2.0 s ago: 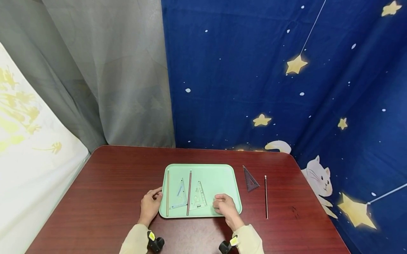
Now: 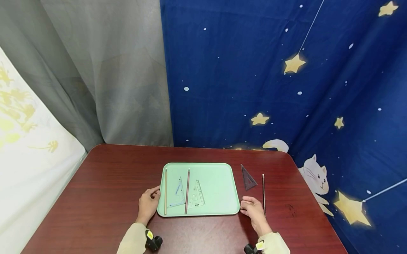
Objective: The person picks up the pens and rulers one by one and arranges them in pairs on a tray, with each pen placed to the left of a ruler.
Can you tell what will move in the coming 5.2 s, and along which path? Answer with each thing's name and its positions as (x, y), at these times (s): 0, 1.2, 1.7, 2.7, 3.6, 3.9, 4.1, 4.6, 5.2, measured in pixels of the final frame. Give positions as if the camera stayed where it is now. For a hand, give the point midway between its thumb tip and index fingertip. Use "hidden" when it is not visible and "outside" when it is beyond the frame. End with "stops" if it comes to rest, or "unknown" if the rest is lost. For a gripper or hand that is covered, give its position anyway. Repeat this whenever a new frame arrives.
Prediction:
dark green pencil: (264, 195) (264, 195) (264, 195) (265, 195) (261, 198) (260, 199) (259, 200) (256, 199) (249, 200)
right hand: (239, 202) (256, 203) (260, 204) (260, 207) (258, 212) (257, 212) (255, 212) (251, 209) (245, 211)

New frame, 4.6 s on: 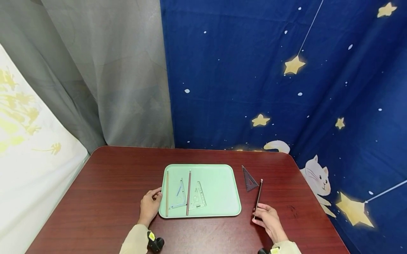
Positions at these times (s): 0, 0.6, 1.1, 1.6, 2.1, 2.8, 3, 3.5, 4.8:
dark green pencil: (258, 200) (251, 201) (248, 200) (245, 198) (239, 195) (230, 194) (229, 194) (224, 193) (213, 192)
right hand: (253, 210) (247, 213) (244, 213) (241, 211) (235, 208) (227, 208) (226, 207) (220, 206) (210, 204)

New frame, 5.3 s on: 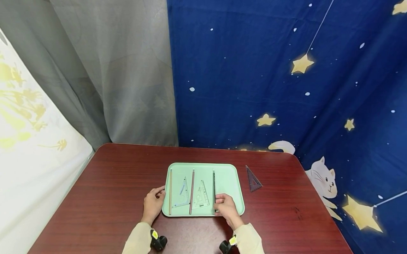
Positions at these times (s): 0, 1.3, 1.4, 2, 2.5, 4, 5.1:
right hand: (211, 204) (213, 204) (213, 204) (213, 205) (213, 204) (222, 200) (239, 194)

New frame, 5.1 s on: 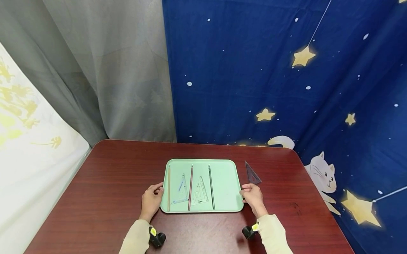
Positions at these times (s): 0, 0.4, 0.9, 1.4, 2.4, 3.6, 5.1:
translucent green triangle ruler: (252, 176) (252, 176) (252, 176) (251, 175) (251, 174) (251, 186) (244, 182)
right hand: (238, 191) (243, 188) (247, 184) (250, 182) (250, 181) (253, 188) (247, 184)

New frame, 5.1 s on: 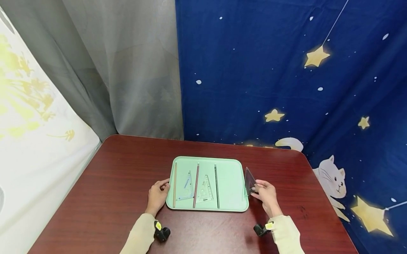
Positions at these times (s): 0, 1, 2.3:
translucent green triangle ruler: (250, 183) (233, 188) (229, 190)
right hand: (253, 185) (235, 190) (233, 195)

